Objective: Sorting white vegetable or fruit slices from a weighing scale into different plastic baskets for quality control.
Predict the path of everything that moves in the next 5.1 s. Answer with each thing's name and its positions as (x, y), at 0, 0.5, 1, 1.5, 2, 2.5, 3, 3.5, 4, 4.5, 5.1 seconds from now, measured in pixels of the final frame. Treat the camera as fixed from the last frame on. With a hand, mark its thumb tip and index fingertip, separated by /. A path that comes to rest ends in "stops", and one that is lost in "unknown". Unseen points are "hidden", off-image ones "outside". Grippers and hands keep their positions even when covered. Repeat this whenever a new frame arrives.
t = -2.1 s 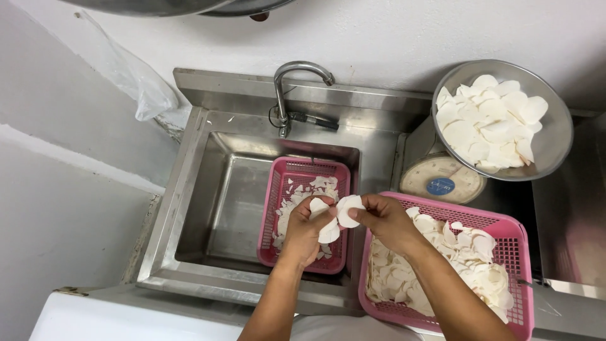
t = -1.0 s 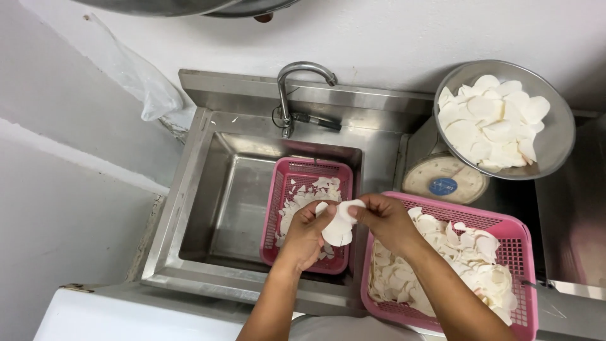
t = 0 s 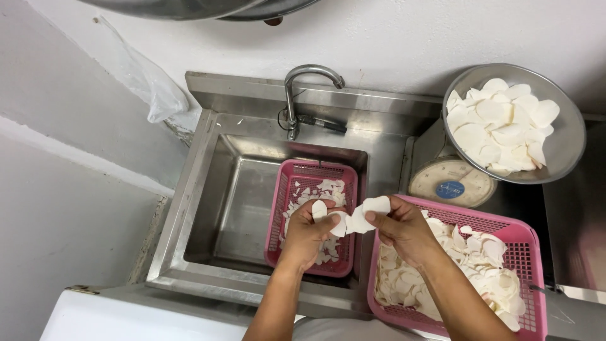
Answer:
bunch of white slices: (333, 220) (336, 226) (357, 216) (360, 216) (362, 225) (337, 214) (351, 214) (335, 211) (440, 147) hidden hidden
white slice: (371, 211) (420, 177) hidden hidden hidden hidden hidden hidden hidden hidden hidden
white slice: hidden hidden (369, 222) (377, 218) (381, 223) (443, 190) hidden hidden hidden hidden hidden
left hand: (341, 216)/(336, 204) (346, 219)/(339, 208) (363, 212)/(357, 200) (363, 220)/(362, 214) (366, 228)/(378, 220) (354, 219)/(353, 217) (342, 211)/(340, 205) (338, 210)/(332, 201) (452, 160)/(439, 141) (395, 225)/(396, 218) (395, 265)/(400, 248)
right hand: (365, 215)/(369, 207) (416, 176)/(424, 170) (372, 224)/(373, 210) (382, 221)/(381, 220) (376, 220)/(375, 218) (435, 190)/(436, 192) (369, 209)/(360, 211) (353, 211)/(355, 196) (477, 160)/(474, 165) (480, 263)/(473, 239) (418, 278)/(418, 257)

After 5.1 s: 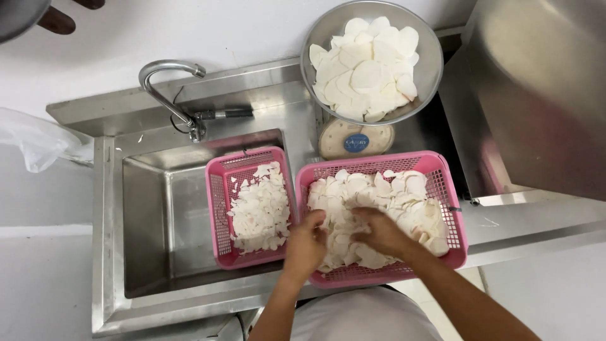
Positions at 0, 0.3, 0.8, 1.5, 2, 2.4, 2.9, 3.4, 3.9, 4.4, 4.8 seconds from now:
handful of white slices: hidden (344, 241) (356, 226) (351, 222) (360, 222) hidden hidden hidden hidden hidden hidden
handful of white slices: hidden hidden hidden hidden hidden hidden hidden hidden (388, 228) (390, 235) (380, 196)
left hand: (324, 233)/(326, 215) (336, 251)/(337, 233) (350, 236)/(346, 219) (346, 221)/(339, 205) (343, 211)/(339, 200) (350, 232)/(348, 218) (341, 223)/(341, 222) (360, 238)/(357, 238) (377, 231)/(373, 213) (379, 233)/(374, 216) (371, 202)/(369, 198)
right hand: (352, 236)/(350, 216) (345, 254)/(341, 236) (360, 243)/(351, 212) (373, 211)/(371, 209) (360, 220)/(357, 210) (373, 218)/(374, 209) (400, 216)/(400, 212) (397, 230)/(392, 217) (403, 234)/(397, 228) (404, 242)/(400, 234) (389, 213)/(388, 195)

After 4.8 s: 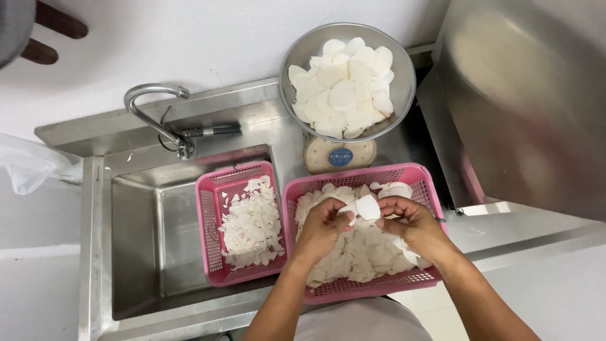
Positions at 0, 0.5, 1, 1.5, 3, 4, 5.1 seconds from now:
handful of white slices: (365, 208) (352, 191) (385, 103) (340, 91) hidden hidden hidden
handful of white slices: hidden hidden hidden hidden (369, 222) (359, 180) hidden
left hand: (355, 215)/(353, 210) (341, 192)/(343, 186) (332, 111)/(313, 96) (330, 104)/(316, 77) (367, 232)/(356, 214) (342, 185)/(334, 174) (331, 95)/(329, 96)
right hand: (374, 225)/(372, 207) (365, 195)/(364, 192) (381, 67)/(378, 67) (366, 59)/(359, 58) (379, 224)/(374, 219) (373, 184)/(376, 168) (430, 214)/(431, 210)

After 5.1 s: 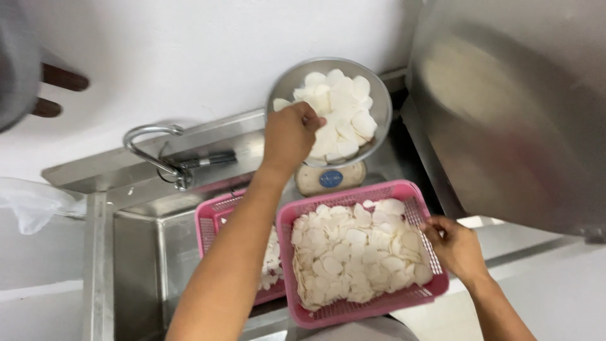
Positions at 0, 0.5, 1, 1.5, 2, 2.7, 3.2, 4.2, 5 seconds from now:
handful of white slices: hidden hidden hidden (362, 258) (331, 251) (320, 235) (303, 159) (294, 122) (303, 125)
left hand: (315, 120)/(314, 121) (311, 162)/(314, 164) (251, 268)/(235, 249) (349, 270)/(340, 244) (338, 258)/(329, 242) (322, 236)/(310, 224) (310, 161)/(300, 159) (310, 98)/(308, 99) (322, 102)/(319, 102)
right hand: (424, 227)/(425, 222) (410, 236)/(404, 224) (413, 234)/(413, 228) (368, 260)/(367, 244) (365, 233)/(360, 232) (342, 238)/(342, 237) (355, 136)/(359, 161) (349, 81)/(353, 107) (324, 128)/(331, 112)

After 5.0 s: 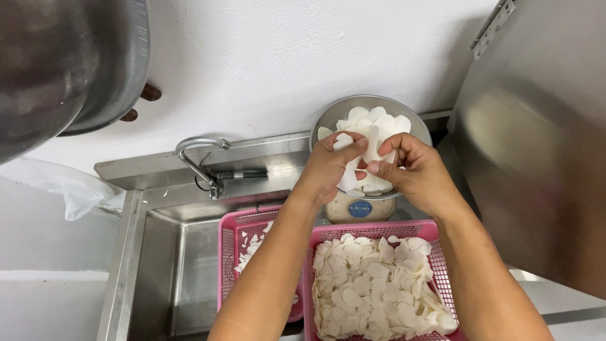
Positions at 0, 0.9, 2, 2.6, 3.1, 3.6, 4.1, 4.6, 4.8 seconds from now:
handful of white slices: (348, 161) (337, 166) (302, 217) (342, 170) (354, 161) (346, 166) (342, 165) (342, 161) (349, 159)
left hand: (369, 143)/(365, 142) (354, 153)/(350, 146) (305, 214)/(302, 196) (357, 168)/(343, 155) (362, 150)/(359, 147) (356, 151)/(353, 152) (354, 155)/(351, 154) (349, 160)/(346, 150) (352, 156)/(350, 152)
right hand: (369, 168)/(377, 153) (380, 147)/(383, 145) (315, 208)/(320, 200) (371, 169)/(380, 166) (375, 155)/(380, 158) (389, 140)/(398, 153) (384, 148)/(382, 151) (381, 149)/(381, 151) (390, 146)/(388, 157)

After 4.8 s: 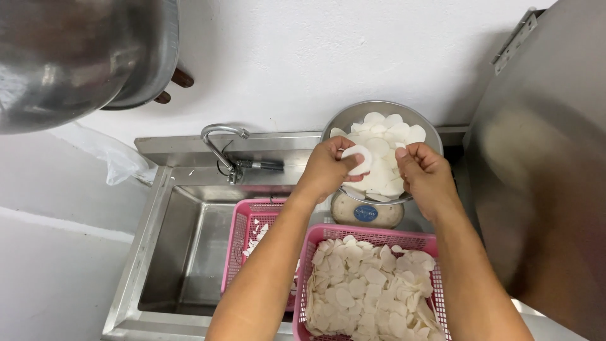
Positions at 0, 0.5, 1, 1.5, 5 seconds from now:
handful of white slices: (357, 159) (368, 155) (366, 151) hidden hidden
left hand: (360, 156)/(359, 153) (369, 146)/(371, 151) (364, 151)/(354, 141) (314, 231)/(319, 229) outside
right hand: (399, 151)/(395, 162) (385, 165)/(385, 172) (399, 173)/(400, 177) (392, 250)/(389, 261) (320, 281)/(315, 273)

